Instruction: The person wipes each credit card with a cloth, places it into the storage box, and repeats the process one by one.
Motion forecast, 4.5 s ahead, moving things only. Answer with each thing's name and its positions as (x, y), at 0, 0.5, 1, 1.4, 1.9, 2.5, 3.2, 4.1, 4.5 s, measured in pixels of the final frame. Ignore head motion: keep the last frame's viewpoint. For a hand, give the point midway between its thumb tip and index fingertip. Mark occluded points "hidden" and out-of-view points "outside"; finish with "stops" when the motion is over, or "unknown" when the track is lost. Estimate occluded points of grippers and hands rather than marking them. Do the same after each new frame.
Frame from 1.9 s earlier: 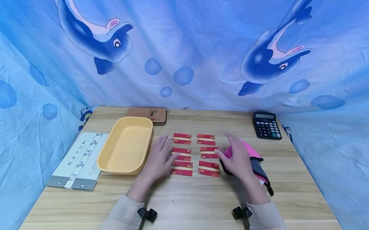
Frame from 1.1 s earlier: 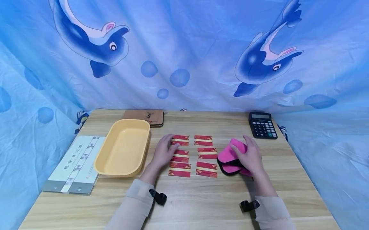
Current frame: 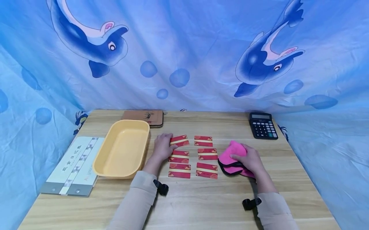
pink and gray cloth: (235, 158) (236, 159) (239, 155) (234, 153) (219, 150) (214, 147) (213, 147) (207, 146) (211, 142)
red card with gold stripe: (179, 141) (180, 142) (184, 138) (189, 133) (196, 134) (201, 135) (199, 136) (195, 134) (197, 136)
left hand: (171, 140) (173, 140) (174, 137) (178, 131) (184, 129) (190, 132) stops
right hand: (233, 149) (232, 148) (239, 141) (232, 138) (214, 135) (206, 132) (204, 132) (198, 133) (200, 133)

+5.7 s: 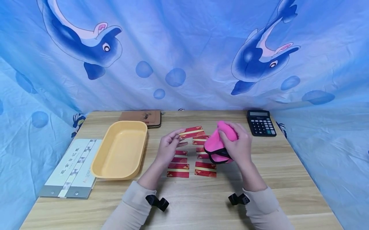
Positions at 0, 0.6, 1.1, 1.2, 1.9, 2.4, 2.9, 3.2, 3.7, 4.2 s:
pink and gray cloth: (219, 142) (217, 145) (207, 145) (206, 144) (195, 145) (200, 142) (197, 146) (204, 143) (193, 145) (205, 144)
red card with gold stripe: (191, 133) (189, 133) (194, 135) (194, 135) (186, 132) (190, 134) (189, 134) (194, 134) (206, 130) (191, 134)
left hand: (179, 133) (179, 136) (185, 136) (185, 137) (184, 134) (186, 133) (186, 134) (183, 133) (186, 136) (179, 134)
right hand: (219, 126) (217, 129) (204, 132) (202, 131) (191, 133) (194, 131) (194, 133) (202, 130) (187, 137) (204, 130)

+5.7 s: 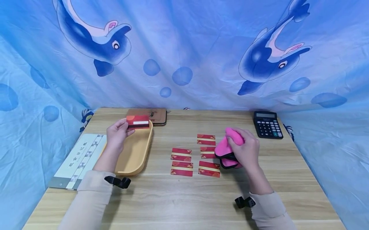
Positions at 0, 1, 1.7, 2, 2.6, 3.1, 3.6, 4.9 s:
red card with gold stripe: (138, 122) (139, 135) stops
red card with gold stripe: (206, 139) (206, 139) (206, 139) (206, 139) (206, 139) (206, 139) (205, 140) (206, 130)
left hand: (123, 121) (123, 130) (151, 117) (173, 124) (185, 135) (198, 139) (200, 138) (197, 132)
right hand: (228, 133) (226, 133) (231, 133) (232, 134) (234, 136) (234, 138) (234, 137) (227, 134)

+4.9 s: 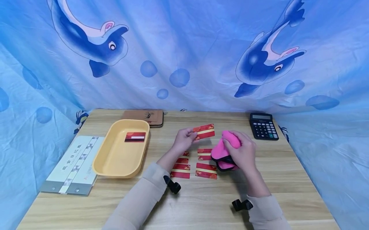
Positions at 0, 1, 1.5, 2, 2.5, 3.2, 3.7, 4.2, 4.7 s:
pink and gray cloth: (224, 150) (207, 144) (210, 146) (207, 144) (206, 145) (197, 147) (212, 146) (223, 144) (215, 145)
red card with gold stripe: (204, 132) (199, 136) (200, 136) (200, 137) (197, 134) (191, 135) (194, 135) (189, 127) (191, 130)
left hand: (194, 133) (195, 135) (192, 136) (195, 136) (188, 133) (187, 136) (181, 130) (177, 130) (180, 131)
right hand: (224, 135) (202, 132) (208, 132) (203, 133) (205, 132) (195, 134) (213, 131) (226, 128) (215, 131)

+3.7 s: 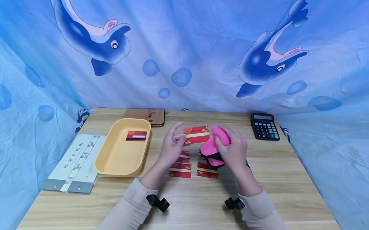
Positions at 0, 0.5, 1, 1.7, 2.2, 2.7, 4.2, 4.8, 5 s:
pink and gray cloth: (214, 146) (224, 144) (217, 145) (204, 143) (208, 144) (202, 143) (214, 144) (226, 146) (229, 147)
red card with gold stripe: (197, 135) (191, 126) (193, 129) (197, 134) (199, 134) (213, 127) (192, 133) (161, 123) (152, 120)
left hand: (182, 129) (179, 129) (182, 131) (194, 135) (192, 135) (195, 137) (180, 133) (148, 123) (137, 120)
right hand: (215, 131) (227, 128) (217, 131) (199, 131) (207, 129) (197, 132) (212, 129) (227, 132) (229, 132)

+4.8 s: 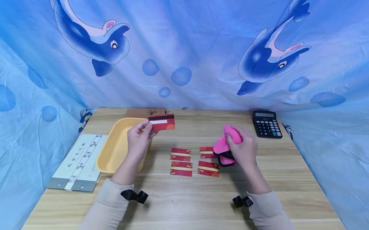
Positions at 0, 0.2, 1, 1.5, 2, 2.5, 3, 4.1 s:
pink and gray cloth: (227, 145) (229, 146) (230, 147) (231, 147) (233, 147) (237, 147) (234, 149) (230, 152)
red card with gold stripe: (161, 123) (152, 119) (136, 128) (138, 134) stops
left hand: (148, 122) (137, 119) (121, 128) (123, 132) (125, 123) (151, 124) (173, 143) (175, 158)
right hand: (227, 130) (229, 131) (232, 132) (233, 131) (236, 132) (240, 132) (235, 134) (227, 139)

